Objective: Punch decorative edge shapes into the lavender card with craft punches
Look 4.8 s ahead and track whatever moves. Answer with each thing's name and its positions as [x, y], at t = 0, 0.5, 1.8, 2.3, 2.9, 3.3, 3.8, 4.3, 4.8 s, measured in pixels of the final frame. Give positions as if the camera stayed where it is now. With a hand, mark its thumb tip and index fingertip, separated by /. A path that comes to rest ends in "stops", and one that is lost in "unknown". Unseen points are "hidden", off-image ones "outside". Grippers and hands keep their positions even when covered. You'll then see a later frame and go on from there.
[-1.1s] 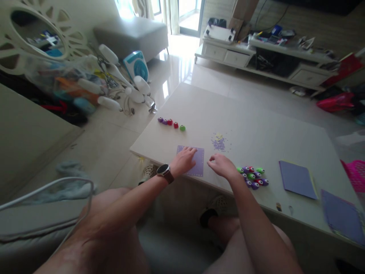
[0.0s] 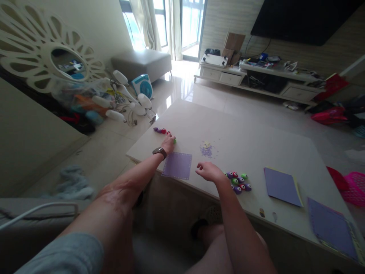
green craft punch: [173, 139] [193, 160] [196, 167] [195, 168] stops
left hand: [174, 143]/[176, 142] [195, 162]/[193, 158] [179, 176]/[182, 178] [181, 175]/[183, 177] [181, 174]/[184, 176] [181, 174]/[184, 176] [181, 174]/[185, 176] [181, 176]/[185, 177] [181, 179]/[186, 178]
right hand: [197, 171]/[196, 170] [193, 165]/[189, 156] [199, 170]/[194, 167] [199, 171]/[194, 168] [198, 171]/[193, 168] [197, 171]/[193, 168] [197, 171]/[192, 168] [198, 171]/[192, 170] [194, 170]/[193, 169]

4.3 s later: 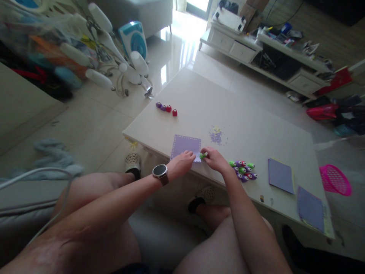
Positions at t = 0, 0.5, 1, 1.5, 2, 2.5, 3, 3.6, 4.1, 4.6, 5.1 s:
green craft punch: [203, 156] [202, 155] [202, 155] [201, 154] [201, 153] [200, 154] [204, 155] [216, 156] [220, 158] [223, 161] [227, 163]
left hand: [189, 162]/[192, 163] [189, 165]/[194, 164] [189, 165]/[195, 165] [189, 165]/[195, 164] [190, 163]/[202, 154] [190, 163]/[201, 154] [187, 163]/[196, 158] [188, 164]/[194, 163] stops
right hand: [205, 157]/[200, 156] [202, 156]/[200, 156] [202, 155]/[201, 155] [201, 155]/[199, 155] [200, 154]/[201, 153] [201, 155]/[202, 154] [204, 155]/[206, 154] [221, 159]/[217, 156] [208, 161]/[203, 157] [211, 150]/[210, 145] [217, 146]/[215, 143]

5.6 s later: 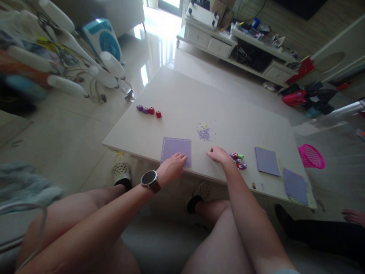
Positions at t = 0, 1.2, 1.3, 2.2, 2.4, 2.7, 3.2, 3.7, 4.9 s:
purple craft punch: [145, 110] [145, 110] [145, 110] [164, 128] [193, 141] [201, 142] [202, 142] [200, 146] [192, 154]
left hand: [180, 166]/[187, 163] [155, 130]/[149, 115] [151, 126]/[144, 110] [166, 134]/[166, 130] [192, 142]/[191, 138] [200, 144]/[200, 136] [188, 158]/[192, 147] [181, 166]/[187, 163] [181, 163]/[183, 165]
right hand: [208, 154]/[209, 156] [196, 151]/[197, 153] [198, 150]/[197, 152] [195, 148]/[194, 150] [195, 141]/[192, 144] [194, 138]/[193, 140] [197, 139]/[199, 140] [199, 150]/[197, 145] [193, 157]/[190, 155]

